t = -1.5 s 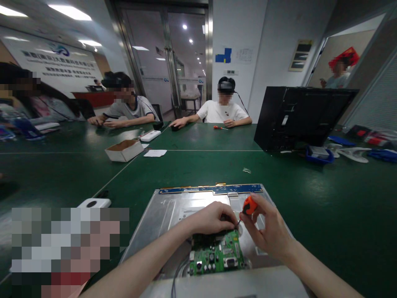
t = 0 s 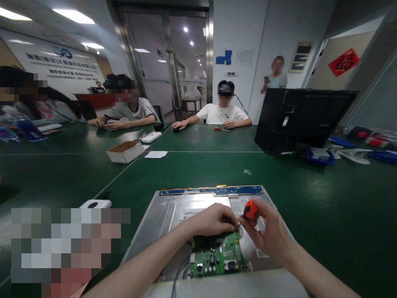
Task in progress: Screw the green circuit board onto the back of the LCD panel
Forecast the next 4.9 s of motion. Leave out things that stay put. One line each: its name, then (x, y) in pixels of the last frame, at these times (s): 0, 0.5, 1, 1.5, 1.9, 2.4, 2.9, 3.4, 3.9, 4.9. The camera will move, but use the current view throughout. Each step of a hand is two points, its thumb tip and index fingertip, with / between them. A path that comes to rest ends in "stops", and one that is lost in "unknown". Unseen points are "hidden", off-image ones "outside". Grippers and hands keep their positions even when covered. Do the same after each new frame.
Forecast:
right hand: (246, 219)/(250, 201) (247, 218)/(248, 200) (248, 219)/(248, 201) (246, 219)/(247, 204) (248, 219)/(247, 200) (248, 220)/(255, 207) (252, 217)/(250, 202) (249, 220)/(258, 207) (252, 218)/(247, 201) (233, 199)/(245, 205)

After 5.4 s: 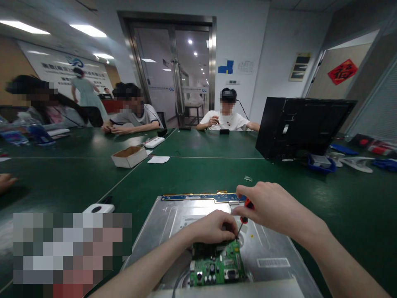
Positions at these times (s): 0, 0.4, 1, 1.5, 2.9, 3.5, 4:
right hand: (235, 208)/(243, 205) (245, 217)/(238, 207) (246, 214)/(240, 203) stops

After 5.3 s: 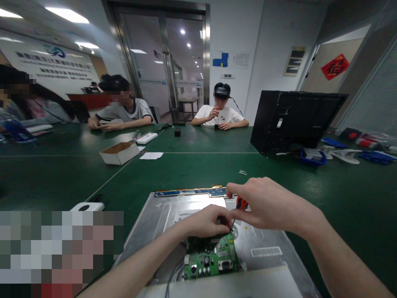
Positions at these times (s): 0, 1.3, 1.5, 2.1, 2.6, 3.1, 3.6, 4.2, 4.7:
right hand: (232, 211)/(229, 201) (238, 205)/(231, 200) (234, 207)/(234, 201) (231, 203)/(232, 198) (230, 202)/(235, 200) (231, 204)/(233, 202) (233, 205)/(235, 202) (237, 206)/(234, 203) (240, 209)/(232, 203)

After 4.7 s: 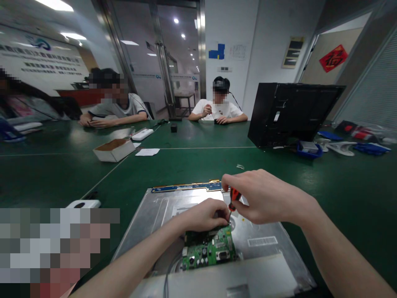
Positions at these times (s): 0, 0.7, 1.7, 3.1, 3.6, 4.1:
right hand: (236, 202)/(228, 196) (231, 201)/(229, 198) (232, 202)/(231, 196) (231, 197)/(229, 191) stops

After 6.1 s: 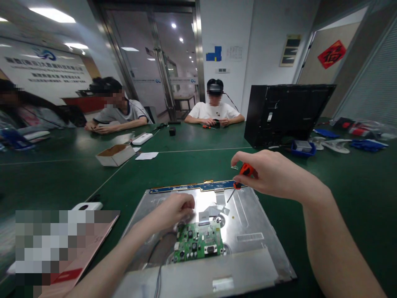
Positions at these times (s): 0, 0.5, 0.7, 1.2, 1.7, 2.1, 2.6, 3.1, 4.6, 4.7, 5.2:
orange and black screwdriver: (241, 176) (240, 178) (238, 178) (245, 205) (233, 209) (236, 213) (237, 212) (236, 215) (223, 233) stops
left hand: (191, 211)/(192, 214) (219, 253)/(227, 259) (220, 253)/(228, 258) (220, 254)/(223, 256) (221, 253)/(222, 257) (220, 250)/(222, 257) (220, 254)/(223, 259) (217, 256)/(223, 257) (219, 251)/(224, 249) (218, 251)/(224, 247) (218, 255)/(227, 252)
right hand: (237, 178)/(234, 169) (235, 181)/(231, 171) (234, 182)/(230, 172) (242, 210)/(234, 202) (232, 213)/(227, 208) (237, 219)/(230, 213) (237, 217)/(229, 211) (235, 222)/(226, 214) (226, 236)/(224, 236) (227, 238)/(223, 237) (230, 237)/(228, 239)

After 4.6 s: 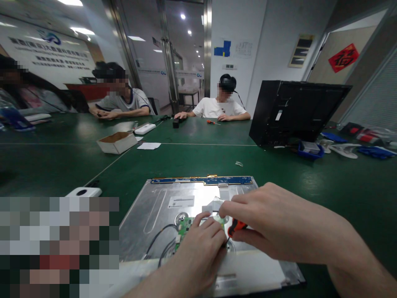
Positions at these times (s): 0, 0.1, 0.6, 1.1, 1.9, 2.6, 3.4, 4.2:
right hand: (238, 231)/(236, 230) (239, 233)/(236, 231) (242, 232)/(241, 234) (241, 235)/(237, 234) (235, 231)/(230, 229) (241, 235)/(228, 230) (233, 232)/(221, 220) (240, 237)/(225, 228)

